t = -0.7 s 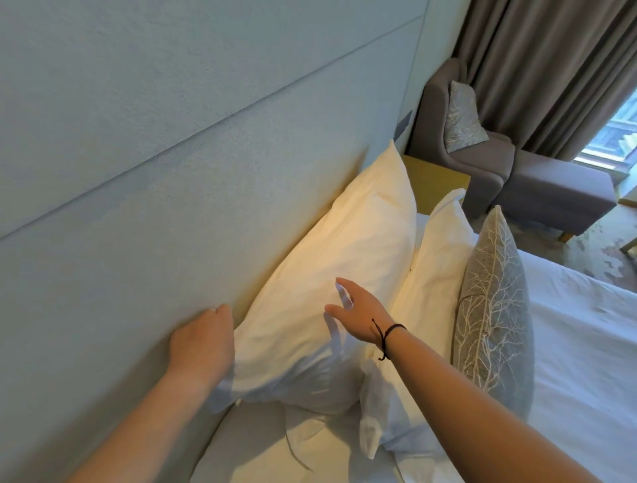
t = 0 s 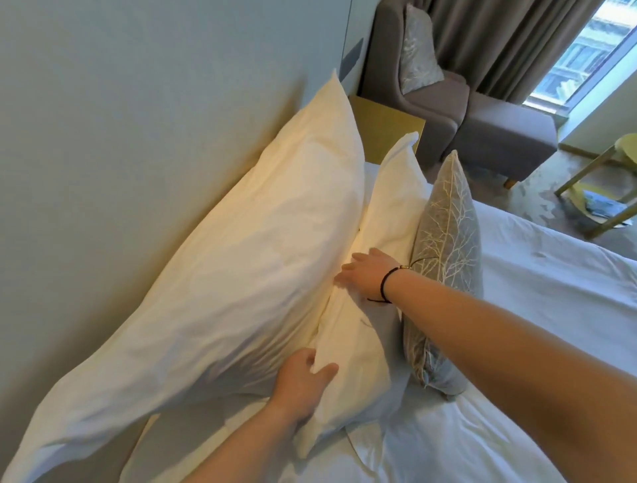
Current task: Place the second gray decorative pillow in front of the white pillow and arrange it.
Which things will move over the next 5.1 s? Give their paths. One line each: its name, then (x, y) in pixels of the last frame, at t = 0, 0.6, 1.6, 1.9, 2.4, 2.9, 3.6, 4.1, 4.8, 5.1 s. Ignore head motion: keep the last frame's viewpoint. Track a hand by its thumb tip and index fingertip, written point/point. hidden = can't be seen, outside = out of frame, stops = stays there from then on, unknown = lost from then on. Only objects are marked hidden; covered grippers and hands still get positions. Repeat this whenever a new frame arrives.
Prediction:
white pillow with flanged edge: (368, 304) (378, 295) (357, 320) (358, 317) (360, 317) (369, 304) (360, 272) (353, 266) (359, 276) (361, 287)
gray branch-patterned pillow: (446, 269) (446, 269) (446, 269) (446, 269) (446, 269) (446, 269) (446, 269) (459, 279) (456, 284) (458, 289)
left hand: (336, 363)/(333, 362) (331, 350)/(309, 376) (293, 399)/(267, 417) (290, 378)/(281, 388) (344, 321)/(337, 333) (367, 266)/(354, 250) (393, 202)/(398, 194) (400, 139)/(407, 135) (418, 270)/(411, 238) (392, 310)/(385, 276)
right hand: (361, 286)/(340, 282) (371, 244)/(382, 250) (340, 298)/(350, 271) (350, 291)/(358, 264) (358, 298)/(371, 271) (386, 283)/(396, 258) (419, 274)/(444, 237) (421, 280)/(443, 241) (415, 285)/(462, 256) (435, 332)/(443, 334)

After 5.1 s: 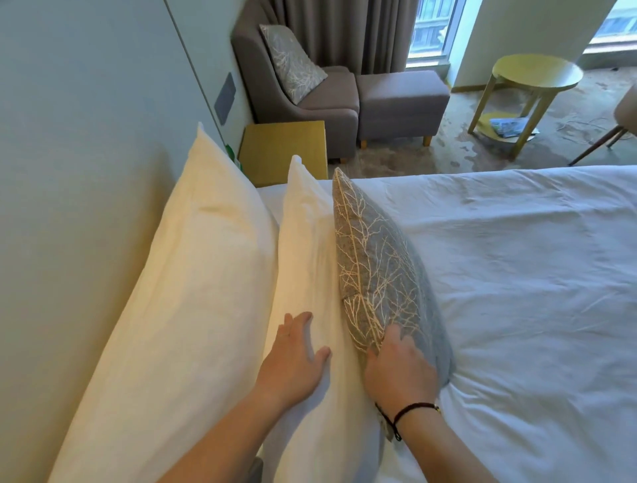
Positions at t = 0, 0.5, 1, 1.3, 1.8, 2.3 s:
white pillow with flanged edge: (311, 319) (309, 315) (296, 298) (296, 298) (296, 298) (288, 328)
gray branch-patterned pillow: (386, 289) (391, 315) (392, 324) (358, 313) (351, 302) (360, 301)
left hand: (328, 345)/(311, 310) (319, 348)/(303, 319) (366, 351)/(348, 370) (326, 340)/(305, 372) (316, 351)/(305, 360) outside
right hand: (377, 347)/(384, 345) (354, 359)/(357, 359) (414, 313)/(430, 308) (370, 303)/(375, 304) (373, 297)/(380, 306) (342, 360)/(373, 328)

